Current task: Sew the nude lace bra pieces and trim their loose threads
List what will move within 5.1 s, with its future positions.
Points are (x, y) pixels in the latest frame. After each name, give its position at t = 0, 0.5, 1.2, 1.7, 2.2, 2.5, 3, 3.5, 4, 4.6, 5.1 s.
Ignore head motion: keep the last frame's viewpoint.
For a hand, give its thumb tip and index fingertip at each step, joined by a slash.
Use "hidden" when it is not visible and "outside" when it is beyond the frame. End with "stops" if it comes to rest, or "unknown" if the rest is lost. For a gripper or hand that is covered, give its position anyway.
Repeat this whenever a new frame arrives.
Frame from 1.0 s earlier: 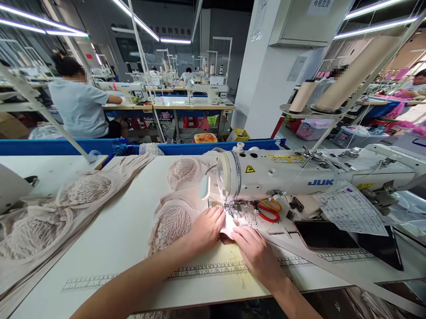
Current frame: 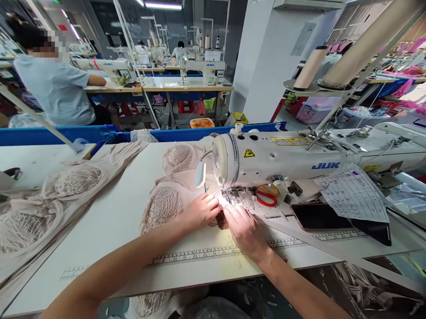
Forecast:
nude lace bra: (174, 184) (175, 184) (171, 186) (176, 158) (177, 164) stops
nude lace bra: (50, 200) (50, 200) (50, 200) (50, 200) (60, 207) (109, 232) (122, 230) (131, 233) (131, 234) (132, 232) (137, 229)
left hand: (219, 209)/(218, 211) (218, 203)/(217, 204) (212, 205)/(211, 207) (176, 180)/(177, 169) (104, 194)/(104, 192) (145, 249)/(143, 240) (187, 222)/(185, 215) (213, 205)/(211, 208) (221, 232)/(221, 210) (215, 216)/(219, 206) (220, 208)/(220, 206)
right hand: (231, 215)/(223, 211) (232, 219)/(223, 212) (232, 221)/(223, 215) (228, 226)/(221, 219) unknown

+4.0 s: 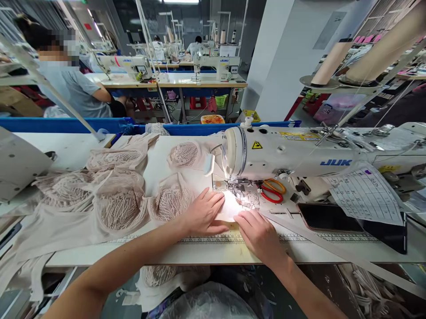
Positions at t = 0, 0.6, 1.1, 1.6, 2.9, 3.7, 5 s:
nude lace bra: (146, 211) (147, 210) (151, 208) (153, 203) (151, 201) stops
left hand: (226, 221)/(227, 201) (221, 206)/(225, 198) (226, 199)/(225, 198) (223, 198)/(225, 194) (223, 198)/(224, 199) (222, 196)/(225, 198) (218, 187)/(222, 188)
right hand: (244, 221)/(235, 222) (238, 222)/(229, 217) (241, 221)/(230, 216) (236, 215)/(228, 213) (233, 209)/(228, 202) stops

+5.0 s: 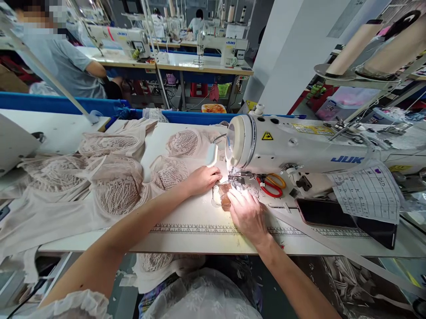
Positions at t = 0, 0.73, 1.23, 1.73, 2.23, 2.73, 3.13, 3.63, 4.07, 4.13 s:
nude lace bra: (146, 188) (167, 183) (180, 164) (182, 163) (184, 172) (184, 170) (186, 167) (188, 165) stops
left hand: (218, 179)/(222, 180) (174, 161)/(176, 157) unknown
right hand: (234, 203)/(227, 194) (185, 226)/(185, 210) (230, 200)/(225, 201) (216, 218)/(212, 225) (238, 215)/(228, 213) (247, 212)/(235, 208) (246, 212)/(233, 207) (245, 208)/(233, 204) stops

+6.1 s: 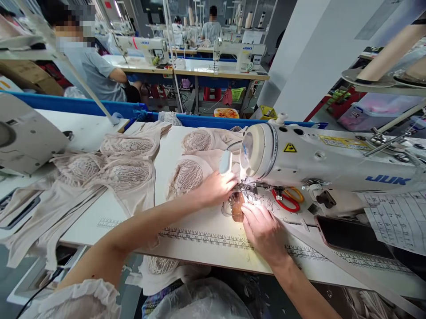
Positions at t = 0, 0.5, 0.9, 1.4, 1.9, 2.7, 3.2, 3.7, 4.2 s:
nude lace bra: (197, 161) (189, 144) (197, 150) stops
nude lace bra: (130, 159) (130, 159) (128, 164) (157, 214) (173, 181) (169, 182) stops
left hand: (233, 189)/(235, 188) (196, 164)/(200, 152) (151, 157)/(152, 155) (162, 234)/(166, 223) (179, 198)/(192, 186) (228, 198)/(232, 200) (229, 224)/(237, 201) (233, 212)/(238, 198) (234, 211)/(239, 198)
right hand: (248, 214)/(241, 207) (243, 216)/(238, 210) (242, 218)/(235, 212) (209, 186)/(208, 199) (238, 212)/(235, 217) (245, 228)/(242, 230) (252, 227)/(242, 225) (255, 227)/(243, 220) (256, 226)/(243, 217)

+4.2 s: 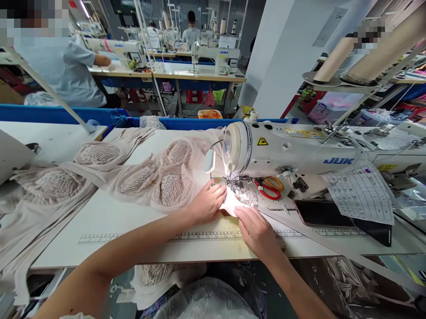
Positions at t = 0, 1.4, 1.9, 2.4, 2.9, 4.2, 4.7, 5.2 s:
nude lace bra: (154, 185) (160, 178) (159, 178) (161, 176) (159, 173) (171, 171) (174, 169) (174, 175)
left hand: (223, 207)/(227, 194) (222, 195)/(224, 196) (220, 194)/(223, 196) (218, 191)/(221, 192) (193, 194)/(202, 183) (223, 172)/(222, 174) (211, 210)/(223, 207) (215, 219)/(221, 203)
right hand: (243, 218)/(232, 211) (231, 207)/(226, 197) (235, 208)/(224, 198) (233, 207)/(224, 198) (235, 209)/(226, 200) (230, 206)/(230, 206) (212, 221)/(208, 230) (239, 217)/(231, 222)

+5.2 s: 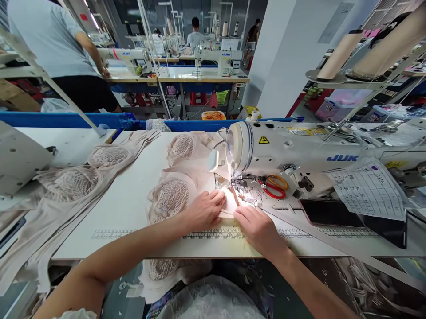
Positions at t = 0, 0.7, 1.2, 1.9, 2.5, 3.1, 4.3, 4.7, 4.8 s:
nude lace bra: (180, 175) (183, 173) (183, 169) (184, 169) (183, 165) (183, 164) (195, 143) stops
left hand: (219, 217)/(225, 202) (228, 207)/(232, 195) (229, 203)/(232, 191) (225, 200)/(231, 188) (227, 191)/(227, 194) (228, 187)/(226, 190) (160, 155)/(158, 146) (104, 158)/(106, 162) (104, 156)/(107, 159)
right hand: (243, 215)/(235, 220) (250, 213)/(237, 209) (250, 211)/(236, 206) (246, 206)/(234, 202) (240, 202)/(233, 197) (240, 205)/(232, 199) unknown

